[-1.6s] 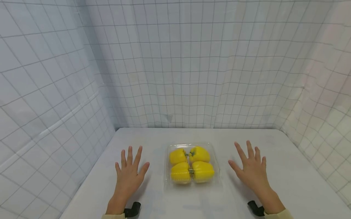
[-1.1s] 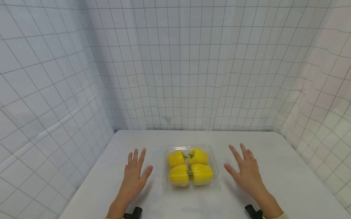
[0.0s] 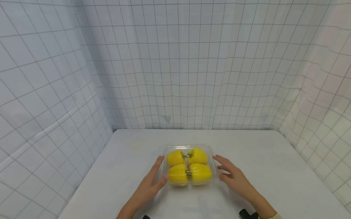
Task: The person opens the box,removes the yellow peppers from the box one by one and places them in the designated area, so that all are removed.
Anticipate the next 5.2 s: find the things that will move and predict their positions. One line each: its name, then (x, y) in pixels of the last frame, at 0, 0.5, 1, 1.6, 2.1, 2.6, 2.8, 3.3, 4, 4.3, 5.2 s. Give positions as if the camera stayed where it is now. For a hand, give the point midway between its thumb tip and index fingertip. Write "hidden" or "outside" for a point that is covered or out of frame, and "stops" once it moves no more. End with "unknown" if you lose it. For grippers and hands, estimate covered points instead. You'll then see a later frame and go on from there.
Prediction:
clear plastic box's hinged lid: (189, 164) (187, 164) (187, 163) (187, 164) (187, 163) (187, 164) (187, 163) (187, 163) (188, 163) (187, 161) (188, 154)

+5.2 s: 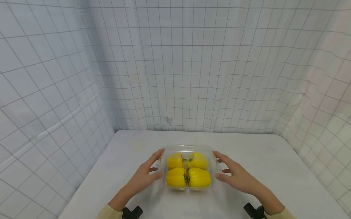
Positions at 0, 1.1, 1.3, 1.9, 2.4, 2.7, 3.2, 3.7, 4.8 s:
clear plastic box's hinged lid: (188, 156) (188, 141) (188, 138) (187, 133) (186, 131) (186, 133) (186, 138) (186, 142) (186, 142)
left hand: (158, 160) (156, 145) (156, 143) (159, 143) (159, 146) (159, 148) (160, 149) stops
right hand: (208, 162) (210, 149) (210, 148) (206, 141) (203, 142) (202, 143) stops

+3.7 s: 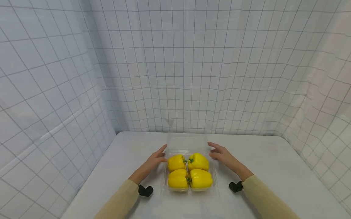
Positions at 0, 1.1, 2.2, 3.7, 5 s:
left hand: (162, 151) (160, 152) (164, 163) stops
right hand: (203, 148) (204, 147) (191, 157) (187, 160) (188, 158)

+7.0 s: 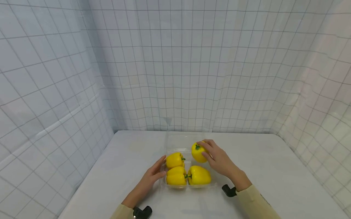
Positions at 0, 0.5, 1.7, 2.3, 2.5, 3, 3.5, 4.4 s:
yellow bell pepper: (201, 152) (202, 151) (218, 149) (222, 155) (223, 156) (226, 157) stops
right hand: (193, 149) (196, 146) (212, 144) (217, 149) (218, 149) (222, 151) stops

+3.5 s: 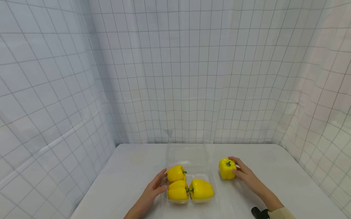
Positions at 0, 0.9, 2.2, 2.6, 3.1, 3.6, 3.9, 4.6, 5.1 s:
right hand: (224, 163) (222, 163) (216, 157) (208, 158) (199, 164) (192, 173) (189, 179) (188, 182) (187, 185)

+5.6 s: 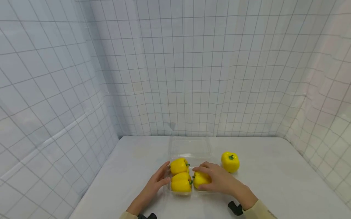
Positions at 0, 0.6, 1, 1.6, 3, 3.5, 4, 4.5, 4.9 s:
yellow bell pepper: (204, 181) (204, 180) (204, 177) (206, 173) (217, 166) (222, 168) (228, 170) (231, 173) (233, 175)
right hand: (189, 179) (190, 177) (192, 176) (195, 172) (209, 167) (215, 168) (222, 170) (226, 174) (228, 175)

